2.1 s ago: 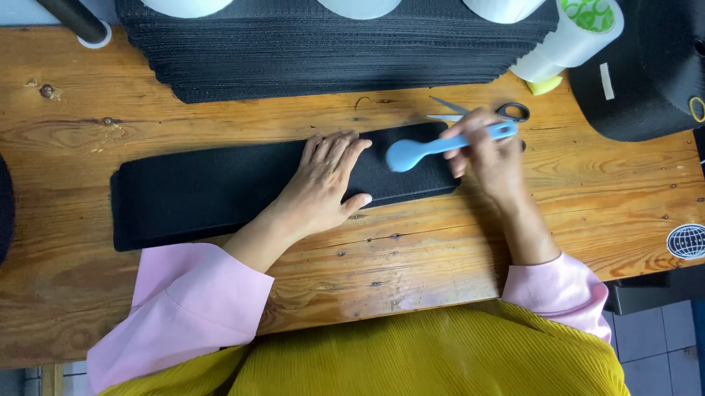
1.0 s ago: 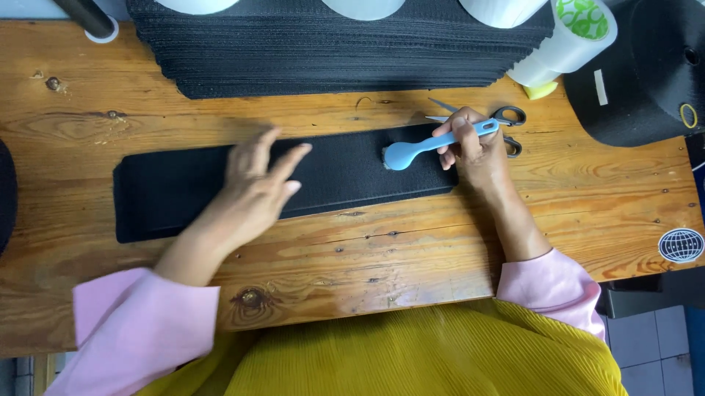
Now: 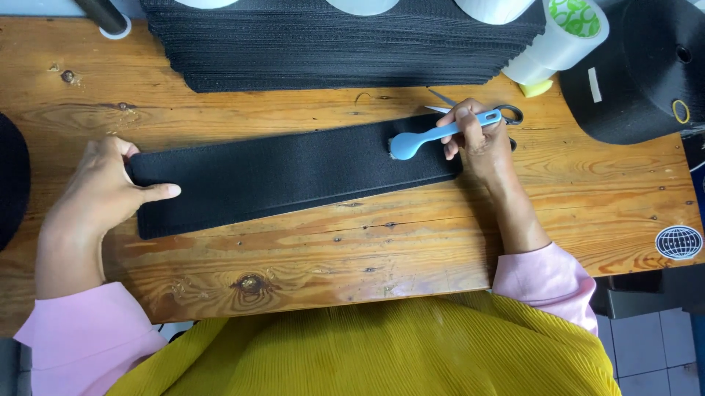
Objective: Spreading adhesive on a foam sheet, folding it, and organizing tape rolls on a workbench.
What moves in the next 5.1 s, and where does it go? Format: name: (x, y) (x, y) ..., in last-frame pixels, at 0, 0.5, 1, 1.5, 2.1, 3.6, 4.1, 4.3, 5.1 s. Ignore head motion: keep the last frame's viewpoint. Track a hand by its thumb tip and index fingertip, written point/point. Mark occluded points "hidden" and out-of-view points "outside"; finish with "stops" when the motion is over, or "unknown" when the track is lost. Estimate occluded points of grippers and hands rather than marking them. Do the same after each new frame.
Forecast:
light blue brush: (439, 133) (453, 120) (453, 120) (453, 120) (453, 121) (489, 115) (431, 137) (404, 144) (394, 141)
black foam strip layers: (295, 175) (308, 141) (309, 146) stops
left hand: (175, 191)/(133, 153) (174, 133)/(167, 85) (172, 141)/(185, 115) (180, 134)/(175, 105) (210, 152)/(245, 128) (276, 178)/(298, 153) stops
right hand: (459, 108)/(441, 127) (475, 95)/(457, 116) (476, 95)/(457, 115) (475, 97)/(457, 116) (474, 97)/(457, 117) (511, 95)/(492, 111) (450, 121)/(433, 131) (420, 126)/(404, 138) (410, 129)/(398, 137)

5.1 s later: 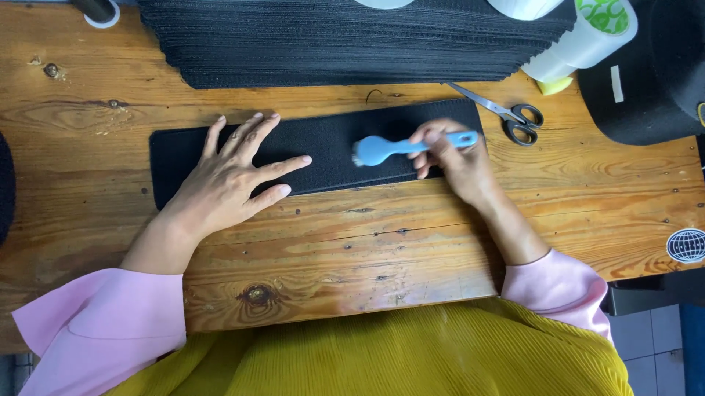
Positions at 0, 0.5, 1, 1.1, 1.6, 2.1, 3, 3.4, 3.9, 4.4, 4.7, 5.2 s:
light blue brush: (410, 146) (403, 145) (487, 107) (477, 111) (516, 103) (449, 143) (456, 136) (432, 150) (383, 145) (365, 149) (374, 146) (362, 147)
left hand: (284, 188)/(307, 159) (284, 188)/(307, 159) (284, 188)/(307, 159) (284, 187)/(307, 159) (284, 187)/(307, 158) (283, 188)/(306, 159) (283, 189)/(306, 160) (284, 189)/(305, 160) (286, 189)/(307, 159) (299, 186)/(302, 137) (274, 197)/(283, 140) (226, 176)/(242, 136)
right hand: (428, 134)/(414, 141) (419, 144)/(404, 141) (507, 95)/(487, 106) (501, 101)/(485, 110) (538, 86)/(517, 99) (463, 124)/(447, 141) (476, 121)/(462, 131) (443, 134)/(434, 146) (390, 125)/(379, 140) (375, 137)/(364, 146) (383, 129)/(372, 143) (374, 134)/(364, 144)

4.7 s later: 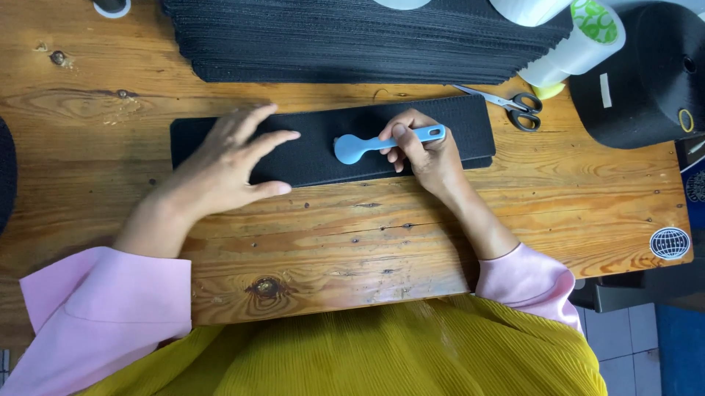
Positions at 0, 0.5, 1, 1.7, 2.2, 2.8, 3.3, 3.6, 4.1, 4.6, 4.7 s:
light blue brush: (386, 142) (376, 142) (334, 139) (513, 96) (467, 111) (493, 111) (499, 109) (531, 91) (507, 86) (463, 97) (456, 102)
left hand: (284, 191)/(295, 135) (235, 170)/(253, 130) (236, 171)/(245, 121) (232, 169)/(242, 120) stops
right hand: (395, 126)/(383, 139) (389, 129)/(377, 139) (339, 126)/(329, 139) (532, 78)/(517, 91) (484, 92)/(466, 104) (509, 90)/(490, 104) (520, 87)/(500, 102) (562, 74)/(539, 85) (534, 70)/(513, 80) (475, 89)/(461, 95) (470, 95)/(456, 101)

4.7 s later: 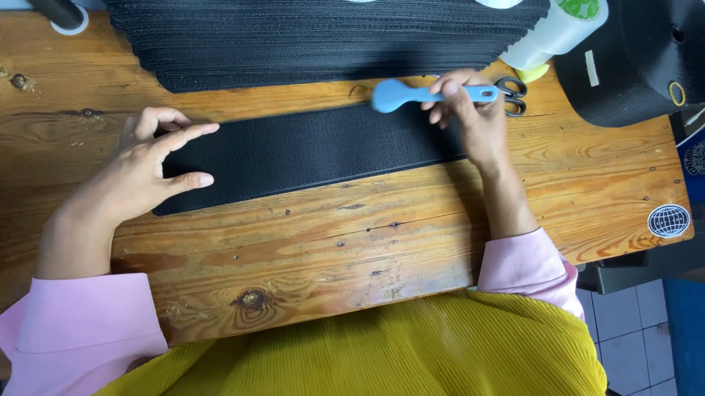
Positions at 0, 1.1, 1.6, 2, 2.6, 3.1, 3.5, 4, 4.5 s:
light blue brush: (430, 95) (506, 96) (453, 96) (398, 123) (328, 154) (397, 125) (514, 90) (517, 86) (490, 98)
black foam strip layers: (314, 147) (314, 148) (314, 149) (315, 148) (314, 148) (315, 148) (311, 149) (293, 148) (291, 149)
left hand: (204, 181)/(213, 131) (203, 182)/(213, 132) (201, 181)/(211, 132) (203, 181)/(212, 131) (202, 181)/(213, 132) (202, 181)/(213, 132) (197, 181)/(209, 132) (172, 174)/(184, 121) (170, 159)/(166, 113)
right hand: (443, 87)/(430, 93) (519, 69)/(502, 89) (470, 72)/(464, 83) (415, 115)/(404, 114) (351, 166)/(329, 149) (410, 119)/(393, 122) (536, 70)/(510, 79) (544, 61)/(539, 73) (504, 116)/(505, 107)

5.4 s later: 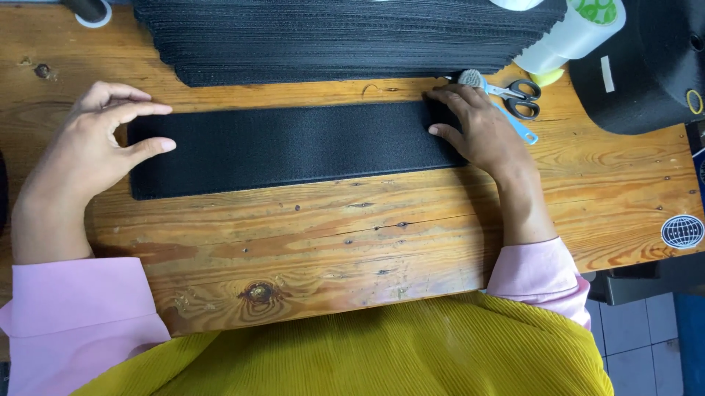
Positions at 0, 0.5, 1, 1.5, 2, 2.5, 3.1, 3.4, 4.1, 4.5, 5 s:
left hand: (168, 147)/(167, 112) (165, 145)/(155, 118) (155, 135)/(145, 125) (206, 155)/(181, 120) (197, 139)/(185, 116) (195, 138)/(179, 119) (219, 207)/(212, 157) (219, 207)/(222, 153) (223, 200)/(219, 159) (220, 181)/(210, 152) (217, 145)/(199, 138)
right hand: (432, 128)/(430, 92) (432, 129)/(438, 98) (446, 117)/(452, 111) (441, 112)/(447, 105) (436, 118)/(438, 96) (387, 143)/(399, 102) (390, 134)/(410, 109) (389, 134)/(409, 109) (390, 139)/(406, 110) (390, 142)/(405, 113) (397, 136)/(410, 101)

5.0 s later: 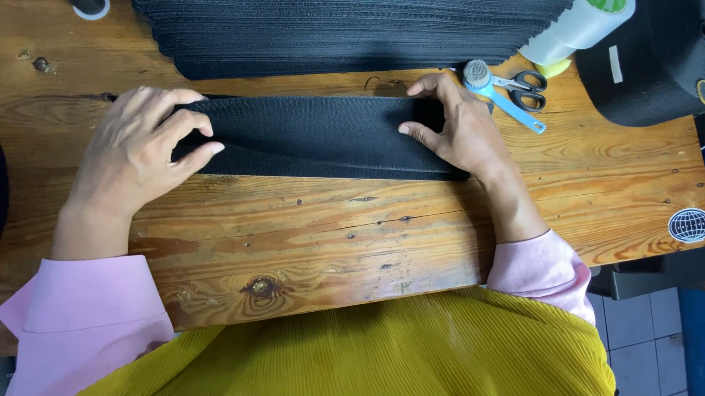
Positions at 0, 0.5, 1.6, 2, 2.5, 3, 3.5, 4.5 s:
left hand: (219, 140)/(201, 132) (197, 121)/(186, 118) (209, 143)/(196, 100) (211, 141)/(195, 96) (205, 135)/(184, 111) (200, 125)/(188, 105) (210, 130)/(194, 102) (215, 134)/(194, 115)
right hand: (401, 129)/(415, 94) (400, 182)/(395, 116) (401, 139)/(403, 111) (402, 132)/(400, 89) (401, 133)/(401, 104) (388, 146)/(387, 88) (389, 126)/(393, 90) (390, 126)/(400, 105)

